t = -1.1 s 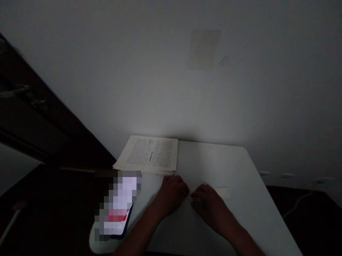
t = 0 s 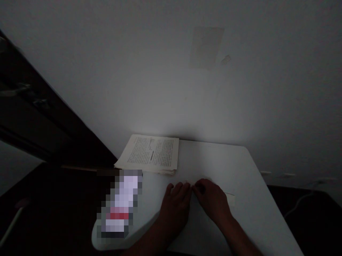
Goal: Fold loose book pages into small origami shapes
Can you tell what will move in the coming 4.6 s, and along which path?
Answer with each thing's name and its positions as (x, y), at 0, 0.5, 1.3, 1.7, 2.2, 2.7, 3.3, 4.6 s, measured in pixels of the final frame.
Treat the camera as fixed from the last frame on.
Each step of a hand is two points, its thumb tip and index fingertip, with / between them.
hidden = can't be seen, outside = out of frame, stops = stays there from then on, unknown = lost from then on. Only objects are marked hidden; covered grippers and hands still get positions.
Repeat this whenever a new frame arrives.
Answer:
folded printed book page: (229, 199) (229, 199) (205, 195) (207, 190) (206, 189) (216, 191) (220, 196) (217, 201)
left hand: (184, 200)/(193, 190) (185, 203)/(193, 189) (202, 211)/(197, 187) (198, 204)/(196, 185) (194, 201)/(200, 188) (217, 203)/(220, 190) (224, 200)/(223, 198) (221, 189)/(219, 193)
right hand: (195, 187)/(196, 189) (195, 185)/(196, 189) (218, 180)/(214, 180) (235, 198)/(228, 193) (226, 203)/(221, 200) (224, 199)/(223, 191) (226, 197)/(225, 200) (234, 191)/(229, 192)

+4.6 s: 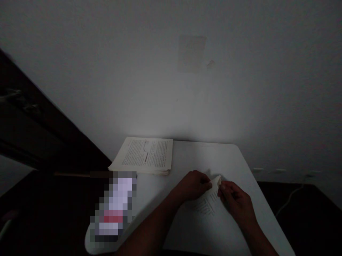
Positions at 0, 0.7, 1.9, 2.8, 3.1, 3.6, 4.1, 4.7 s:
folded printed book page: (208, 197) (199, 188) (197, 191) (194, 191) (192, 186) (200, 186) (194, 193) (193, 185)
left hand: (211, 186)/(210, 190) (200, 177)/(204, 169) (191, 190)/(199, 173) (197, 192)/(200, 172) (186, 184)/(190, 168) (193, 184)/(194, 183) (187, 196)/(189, 196) (186, 184)/(186, 187)
right hand: (223, 187)/(220, 188) (198, 186)/(202, 165) (205, 192)/(200, 174) (200, 195)/(195, 177) (206, 189)/(202, 175) (211, 187)/(208, 183) (208, 201)/(202, 197) (203, 188)/(206, 195)

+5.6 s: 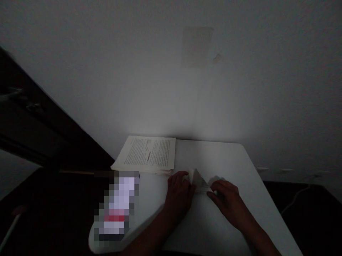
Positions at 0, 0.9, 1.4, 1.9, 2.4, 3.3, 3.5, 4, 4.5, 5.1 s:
folded printed book page: (198, 185) (199, 191) (199, 197) (200, 199) (205, 187) (203, 190) (203, 189) (204, 189) (204, 192) (201, 193)
left hand: (192, 185)/(191, 188) (194, 187)/(192, 182) (190, 189)/(195, 185) (191, 188)/(196, 187) (198, 186)/(201, 188) (206, 199)/(204, 183) (205, 200)/(203, 183) (204, 200)/(197, 172) (193, 195)/(200, 177) (183, 193)/(195, 186)
right hand: (209, 193)/(211, 194) (215, 189)/(210, 183) (215, 189)/(210, 186) (215, 190)/(210, 187) (211, 184)/(211, 170) (206, 189)/(199, 175) (207, 189)/(200, 174) (208, 189)/(203, 175) (212, 192)/(207, 179) (216, 195)/(207, 187)

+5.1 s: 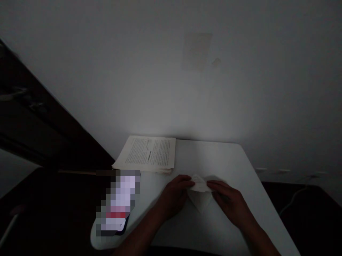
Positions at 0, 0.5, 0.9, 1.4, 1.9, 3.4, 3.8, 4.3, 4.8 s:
folded printed book page: (200, 191) (200, 193) (203, 194) (209, 199) (215, 211) (194, 179) (194, 181) (195, 184) (196, 185)
left hand: (183, 191)/(195, 184) (184, 196)/(193, 192) (193, 206)/(200, 188) (192, 210)/(200, 186) (206, 225)/(206, 197) (198, 183)/(195, 174) (196, 178)/(192, 176) (196, 181)/(193, 178) (196, 184)/(193, 174)
right hand: (215, 193)/(206, 185) (216, 197)/(207, 190) (215, 197)/(208, 189) (214, 195)/(213, 194) (209, 210)/(204, 203) (206, 169)/(205, 167) (209, 174)/(205, 168) (207, 177)/(205, 174) (207, 180)/(206, 179)

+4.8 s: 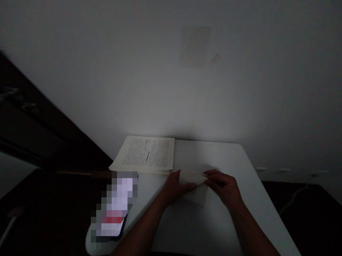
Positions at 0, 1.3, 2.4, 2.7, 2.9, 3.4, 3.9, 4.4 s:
folded printed book page: (194, 187) (198, 203) (200, 202) (200, 203) (202, 200) (198, 192) (200, 190) (201, 188)
left hand: (195, 186)/(192, 175) (202, 190)/(200, 189) (197, 186)/(197, 189) (199, 185)/(196, 186) (198, 188)/(193, 175) (193, 179)/(187, 178) (191, 173)/(189, 181) (199, 183)/(196, 192)
right hand: (206, 182)/(205, 182) (202, 190)/(199, 186) (200, 186)/(198, 182) (201, 185)/(201, 185) (205, 181)/(205, 182) (209, 177)/(209, 177) (211, 175)/(211, 175) (211, 174)/(212, 174)

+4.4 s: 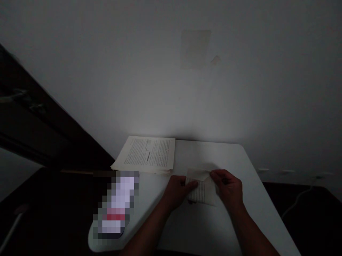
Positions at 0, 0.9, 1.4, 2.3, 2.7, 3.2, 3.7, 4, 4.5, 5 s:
folded printed book page: (201, 187) (199, 190) (198, 193) (197, 192) (198, 193) (197, 192) (198, 189) (200, 189) (202, 187) (204, 185)
left hand: (199, 182)/(196, 192) (196, 175)/(193, 186) (196, 179)/(198, 188) (199, 176)/(200, 177) (199, 177)/(199, 178) (198, 176)/(195, 177) (195, 172)/(192, 175) (193, 172)/(192, 174) (194, 175)/(193, 179) (191, 175)/(193, 166)
right hand: (212, 174)/(212, 173) (208, 175)/(208, 176) (205, 177)/(205, 178) (204, 177)/(202, 178) (202, 177)/(201, 178) (203, 177)/(202, 177) (205, 175)/(204, 176) (206, 175)/(205, 176) (209, 173)/(208, 173) (211, 173)/(209, 172)

